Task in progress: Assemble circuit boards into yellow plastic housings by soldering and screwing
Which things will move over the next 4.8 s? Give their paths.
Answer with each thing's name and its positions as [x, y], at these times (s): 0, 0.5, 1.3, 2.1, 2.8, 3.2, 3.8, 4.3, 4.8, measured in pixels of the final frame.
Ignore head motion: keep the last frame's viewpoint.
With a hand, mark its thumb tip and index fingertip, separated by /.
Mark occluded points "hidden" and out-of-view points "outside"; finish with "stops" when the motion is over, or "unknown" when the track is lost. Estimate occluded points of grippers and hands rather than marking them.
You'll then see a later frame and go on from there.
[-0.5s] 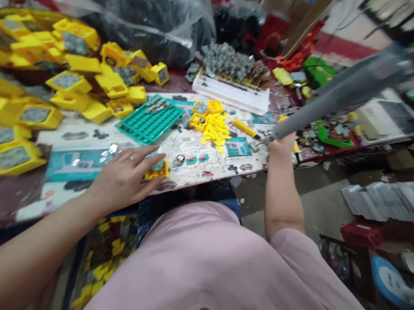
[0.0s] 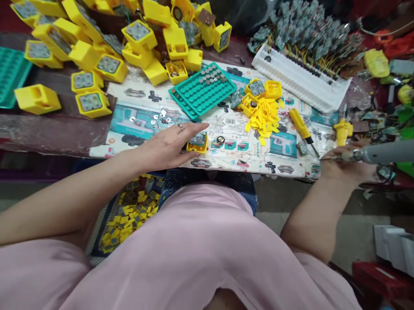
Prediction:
yellow soldering iron: [342, 136] [334, 143] stops
yellow plastic housing: [197, 143] [201, 148] [202, 149] [203, 148] [204, 148] [204, 149] [198, 153] [209, 145] [202, 145]
small circuit board with grey buttons: [198, 139] [200, 142] [187, 142] [183, 147] [185, 151] [184, 151] [193, 143] [215, 138] [213, 150]
small round speaker: [221, 140] [221, 140] [207, 143] hidden hidden hidden hidden hidden [203, 149]
left hand: [196, 151]/[206, 126] [204, 155]/[210, 128] [188, 150]/[196, 132] [186, 156]/[192, 135] [189, 158]/[196, 139] [189, 157]/[195, 138] [193, 149]/[209, 120] [212, 156]/[209, 119] [194, 158]/[204, 147]

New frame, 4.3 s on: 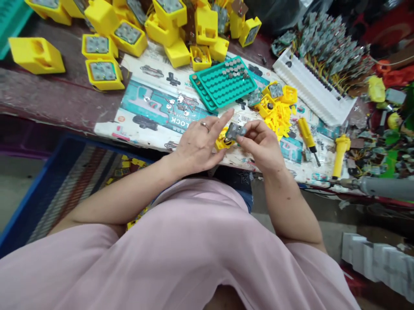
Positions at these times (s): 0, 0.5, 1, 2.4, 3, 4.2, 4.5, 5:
yellow plastic housing: [224, 139] [218, 137] [218, 139] [216, 135] [212, 135] [214, 136] stops
small circuit board with grey buttons: [235, 132] [231, 144] [229, 145] [223, 142] [219, 137] [216, 134] stops
left hand: [225, 150]/[230, 112] [207, 149]/[222, 139] [208, 147]/[216, 142] [205, 149]/[216, 145] [207, 148]/[213, 144] [206, 148]/[213, 141] [206, 148]/[213, 140] [207, 146]/[215, 135]
right hand: [232, 138]/[240, 132] [235, 150]/[236, 149] [232, 151]/[228, 152] [225, 153]/[220, 134] [224, 148]/[220, 135] [221, 150]/[213, 140] [219, 148]/[217, 140] [217, 145]/[216, 138]

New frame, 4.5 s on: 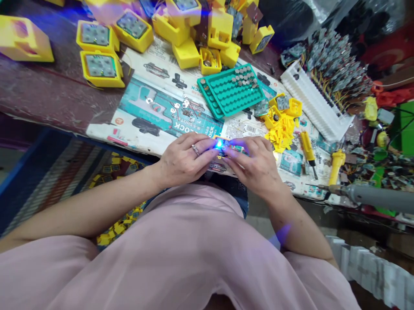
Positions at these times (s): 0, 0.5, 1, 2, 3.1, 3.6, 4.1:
yellow plastic housing: [220, 147] [220, 148] [221, 149] [221, 151] [221, 153] [219, 150] [241, 155]
small circuit board with grey buttons: [221, 144] [221, 145] [222, 145] [223, 150] [222, 149] [220, 149] [241, 154]
grey electric screwdriver: [385, 198] [385, 198] [385, 198] [385, 198] [385, 198] [385, 198] outside
left hand: [211, 158]/[219, 151] [213, 156]/[222, 146] [212, 156]/[221, 146] [212, 156]/[222, 149] [212, 156]/[223, 148] [212, 156]/[219, 149] [237, 160]/[240, 156]

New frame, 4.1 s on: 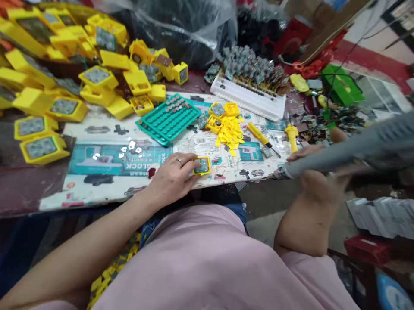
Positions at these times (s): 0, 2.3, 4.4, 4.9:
grey electric screwdriver: [356, 150] [238, 71] hidden [301, 123]
left hand: [194, 173]/[196, 168] [180, 142]/[182, 144] [194, 172]/[198, 168] [198, 178]/[197, 160]
right hand: [297, 172]/[325, 130] [185, 98]/[197, 77] unknown

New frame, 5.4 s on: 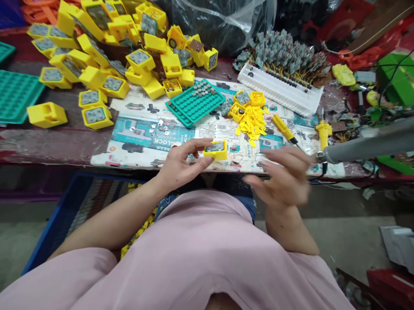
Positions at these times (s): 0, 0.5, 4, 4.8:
yellow plastic housing: [215, 151] [205, 157] hidden hidden
grey electric screwdriver: [372, 144] [372, 144] [329, 133] [323, 130]
yellow plastic housing with fitted board: [97, 117] [97, 117] [212, 150] [216, 155]
left hand: [211, 159]/[212, 146] [198, 160]/[199, 156] [211, 145]/[216, 139] [219, 165]/[219, 136]
right hand: [239, 168]/[243, 151] [203, 169]/[203, 157] [306, 130]/[336, 96] [294, 134]/[310, 103]

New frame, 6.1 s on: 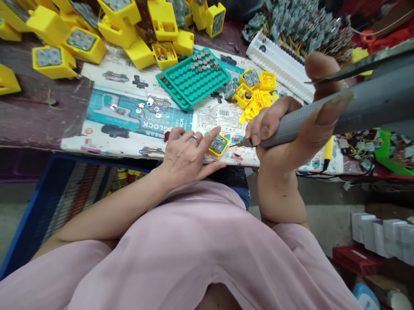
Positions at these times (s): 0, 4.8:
grey electric screwdriver: [343, 110] [387, 141]
left hand: [223, 166]/[218, 128] [216, 150]/[224, 134]
right hand: [330, 106]/[311, 58] [242, 161]/[249, 133]

